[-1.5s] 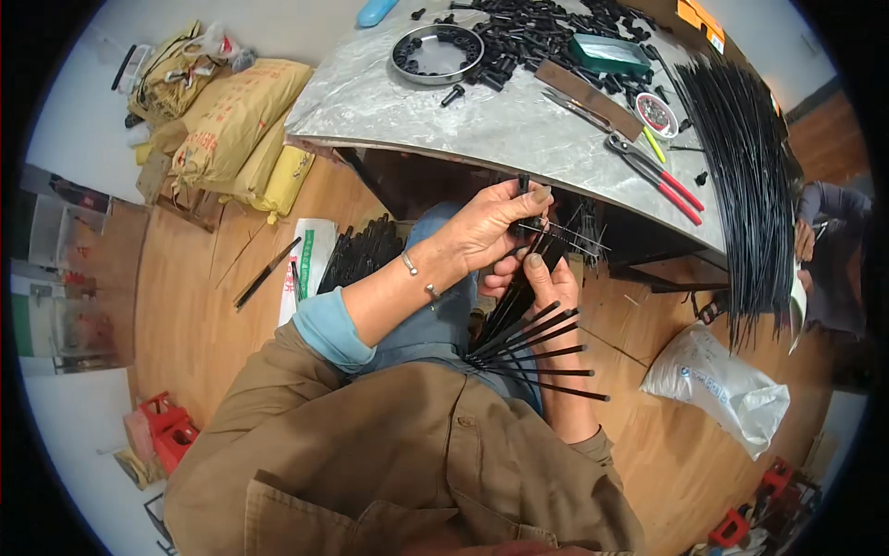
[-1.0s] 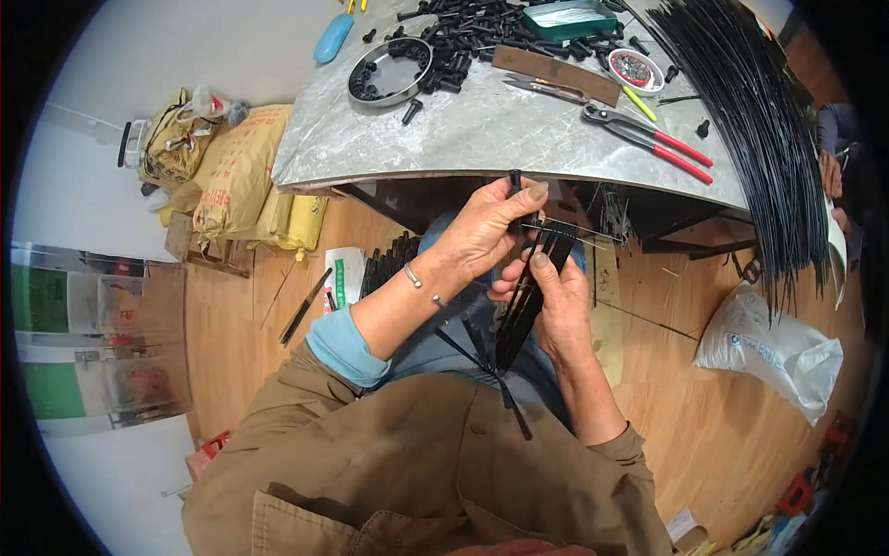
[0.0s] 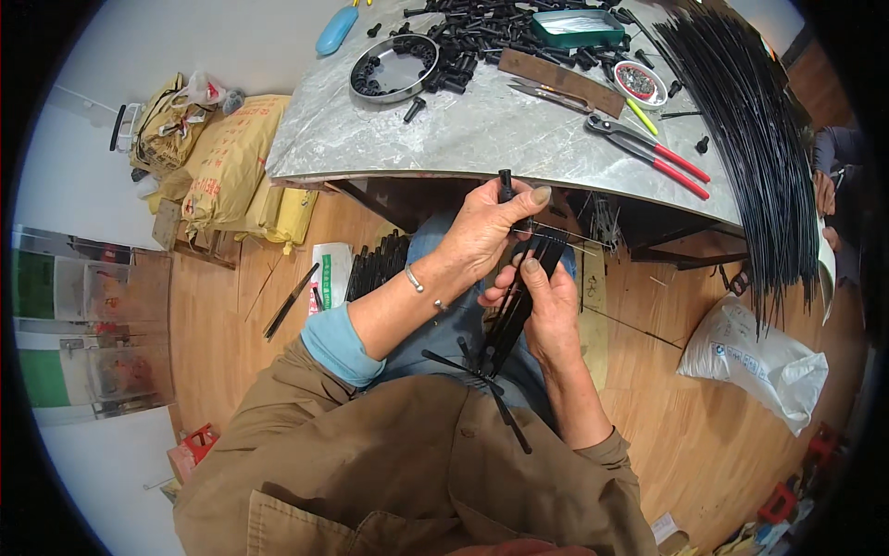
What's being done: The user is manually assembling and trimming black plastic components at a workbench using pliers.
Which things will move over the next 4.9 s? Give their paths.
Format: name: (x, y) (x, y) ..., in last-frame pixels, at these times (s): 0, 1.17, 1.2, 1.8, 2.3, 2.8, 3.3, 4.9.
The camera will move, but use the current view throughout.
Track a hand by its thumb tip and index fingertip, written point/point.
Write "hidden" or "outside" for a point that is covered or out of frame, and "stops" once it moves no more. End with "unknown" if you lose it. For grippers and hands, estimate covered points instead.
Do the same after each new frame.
black plastic umbrella runner: (506, 193) (509, 192) (509, 193) (499, 190) (606, 220) (462, 169) (465, 219) (454, 240)
left hand: (543, 191)/(530, 195) (547, 196)/(535, 199) (547, 197)/(534, 200) (537, 192)/(527, 201) (605, 249)/(606, 235) (502, 179)/(508, 185) (506, 236)/(506, 219) (498, 249)/(503, 239)
right hand: (531, 257)/(518, 259) (529, 254)/(517, 257) (528, 253)/(516, 256) (518, 255)/(516, 248) (509, 255)/(506, 255) (514, 256)/(508, 254) (506, 259)/(501, 252) (491, 273)/(501, 249)

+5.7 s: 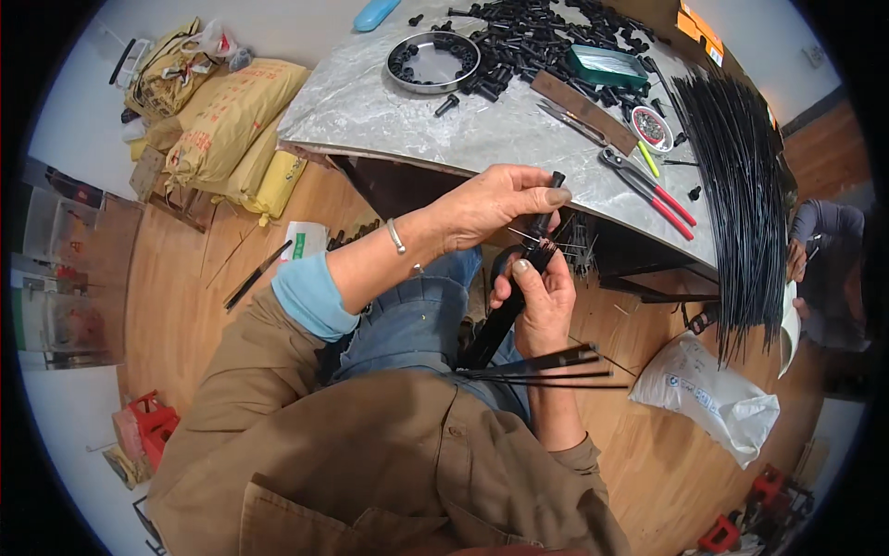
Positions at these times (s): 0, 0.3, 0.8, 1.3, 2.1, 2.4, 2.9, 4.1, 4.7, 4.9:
black plastic umbrella runner: (549, 203) (545, 199) (545, 202) (545, 209) (537, 210) (536, 211) (534, 211) (535, 216) (554, 209) (559, 201)
left hand: (562, 192)/(568, 205) (558, 195)/(562, 196) (556, 192)/(566, 205) (546, 200)/(567, 210) (523, 253)/(531, 230) (517, 256)/(530, 233) (512, 250)/(532, 228) (512, 263)/(534, 236) (498, 285)/(530, 225) (540, 274)/(544, 238)
right hand: (518, 260)/(519, 249) (519, 258)/(519, 249) (523, 256)/(522, 248) (524, 257)/(519, 252) (507, 266)/(509, 261) (508, 271)/(503, 270) (505, 275)/(500, 270) (515, 272)/(503, 257) (522, 258)/(521, 248) (530, 242)/(528, 231)

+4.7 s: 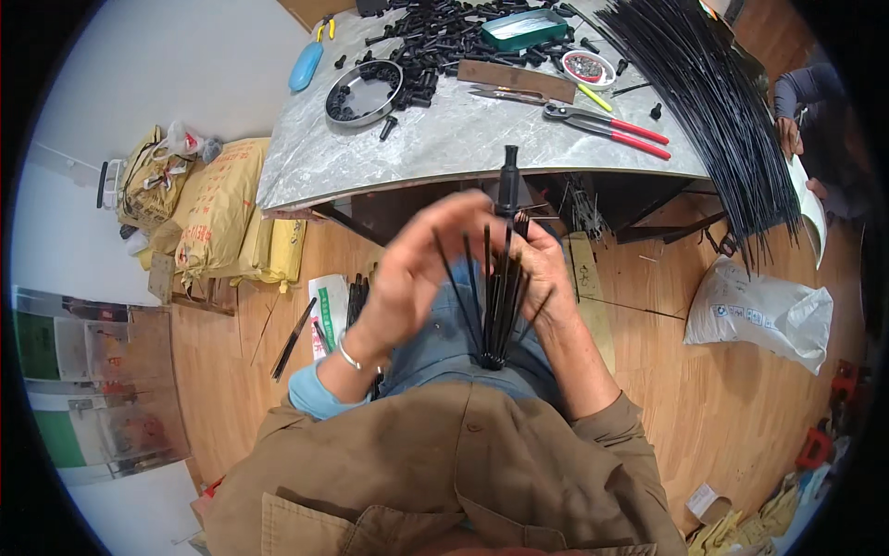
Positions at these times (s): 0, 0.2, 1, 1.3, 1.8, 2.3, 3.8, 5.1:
bundle of black umbrella ribs: (501, 292) (488, 280) (485, 264) (484, 264) (479, 267) (488, 272) (478, 269) (475, 266)
black plastic umbrella runner: (508, 181) (505, 170) (496, 153) (496, 158) (482, 163) (506, 169) (495, 169) (486, 163)
left hand: (457, 268)/(474, 202) (505, 244)/(501, 210) (492, 188)/(485, 179) (491, 194)/(484, 185) (487, 202)/(485, 190) (500, 207)/(504, 191) (483, 187)/(515, 211) (467, 178)/(506, 184)
right hand: (494, 237)/(493, 228) (497, 220)/(494, 210) (496, 206)/(504, 214) (496, 208)/(499, 227) (477, 220)/(497, 238) (499, 225)/(510, 238) (479, 229)/(489, 189) (509, 219)/(506, 221)

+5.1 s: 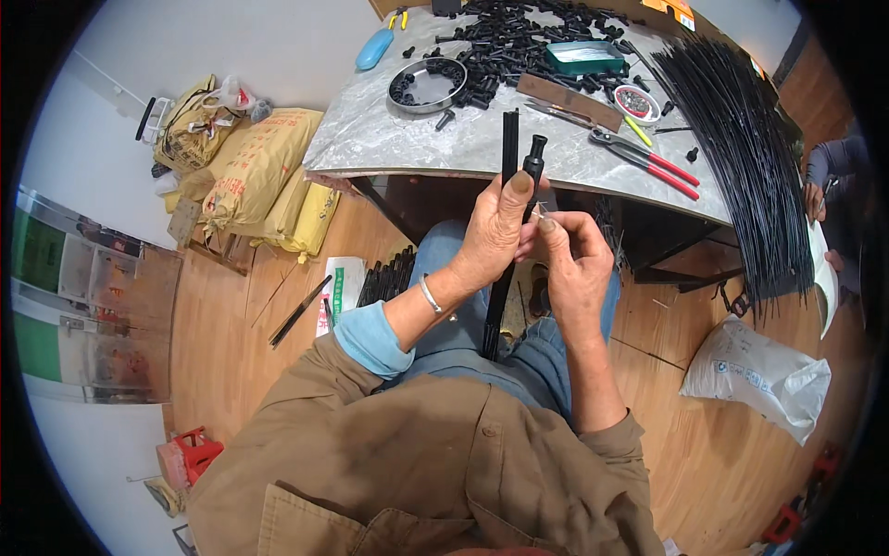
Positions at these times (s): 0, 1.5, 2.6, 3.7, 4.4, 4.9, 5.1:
bundle of black umbrella ribs: (506, 257) (480, 243) (492, 252) (487, 259) (485, 254) stops
black plastic umbrella runner: (533, 165) (495, 146) (520, 165) (523, 190) (520, 187) (522, 181) (527, 181)
red-handled pliers: (642, 157) (668, 150) (572, 252) (570, 312) (565, 303) (554, 304) (567, 295)
left hand: (516, 173)/(547, 190) (490, 153)/(506, 195) (513, 182)/(535, 222) (511, 214)/(531, 247) (501, 200)/(529, 250) (502, 190)/(528, 249) (508, 190)/(533, 248)
right hand: (545, 220)/(542, 222) (660, 175)/(665, 178) (588, 293)/(584, 278) (579, 345)/(581, 344) (560, 306)/(545, 325) (536, 302)/(551, 340) (551, 303)/(570, 337)

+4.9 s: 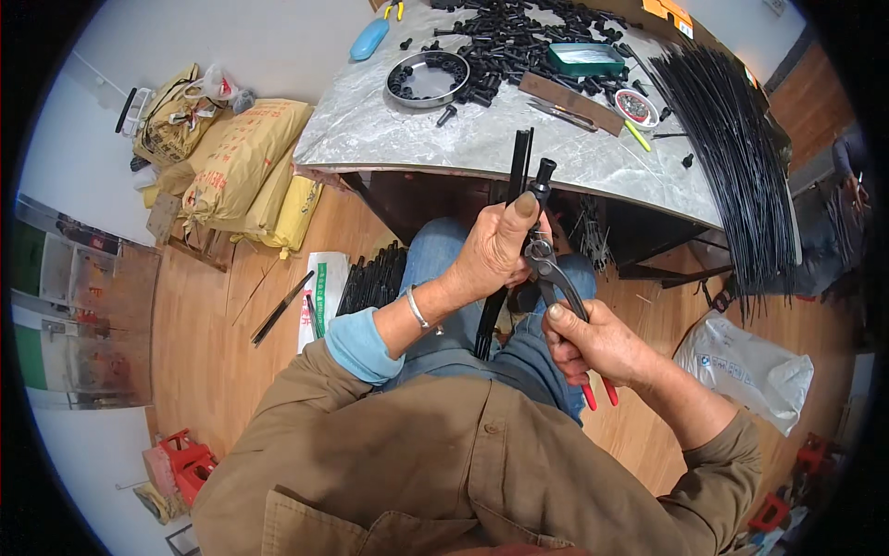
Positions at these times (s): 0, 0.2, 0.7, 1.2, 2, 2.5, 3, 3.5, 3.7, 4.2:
red-handled pliers: (569, 309) (582, 300) (589, 268) (615, 243) (590, 287) (592, 293) (595, 300) (592, 303) (598, 273) (595, 295)
left hand: (525, 195)/(541, 252) (530, 195)/(545, 251) (525, 188)/(548, 227) (544, 200)/(541, 220) (558, 195)/(550, 213) (534, 187)/(553, 225) (549, 202)/(555, 232) (538, 206)/(549, 234) (536, 195)/(548, 229) (548, 210)/(555, 238)
right hand: (548, 305)/(562, 341) (563, 306)/(581, 339) (606, 287)/(613, 268) (627, 261)/(632, 234) (581, 335)/(583, 301) (593, 323)/(592, 322) (603, 339)/(598, 337) (604, 341)/(605, 346) (608, 314)/(608, 290) (613, 340)/(616, 329)

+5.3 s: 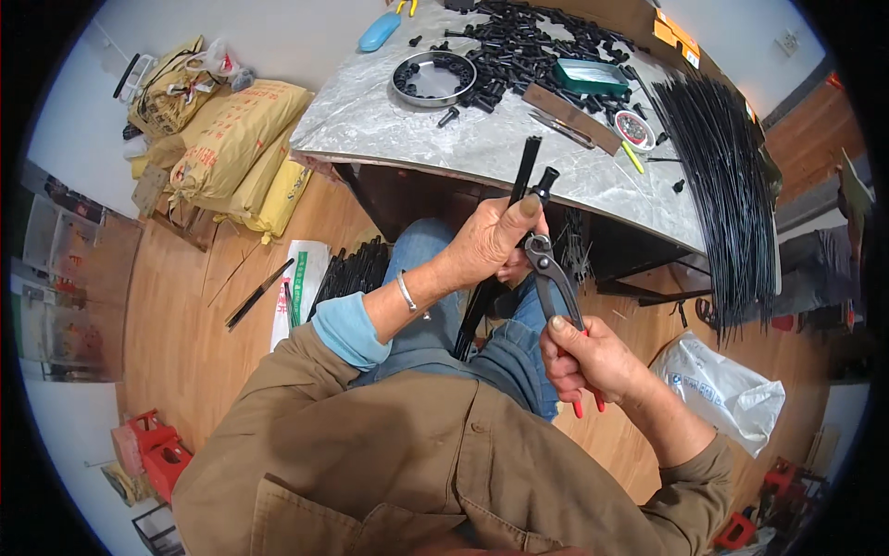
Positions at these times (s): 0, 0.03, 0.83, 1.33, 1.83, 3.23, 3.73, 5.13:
bundle of black umbrella ribs: (493, 261) (494, 259) (500, 235) (499, 232) (487, 232) (485, 247) (484, 249) (496, 266)
black plastic umbrella runner: (540, 192) (541, 190) (532, 173) (532, 171) (515, 166) (519, 172) (523, 174) (558, 202)
red-handled pliers: (560, 311) (560, 310) (630, 125) (638, 116) (635, 149) (575, 209) (567, 209) (574, 298)
left hand: (532, 200)/(541, 244) (533, 199)/(541, 242) (528, 175)/(538, 215) (527, 172)/(538, 215) (512, 171)/(532, 198) (515, 183)/(536, 197) (516, 184)/(538, 201) (533, 189)/(549, 248)
right hand: (554, 318)/(552, 355) (555, 315)/(552, 354) (623, 125)/(631, 127) (639, 124)/(642, 121) (618, 151)/(614, 164) (543, 204)/(532, 214) (534, 209)/(526, 221) (554, 313)/(544, 307)

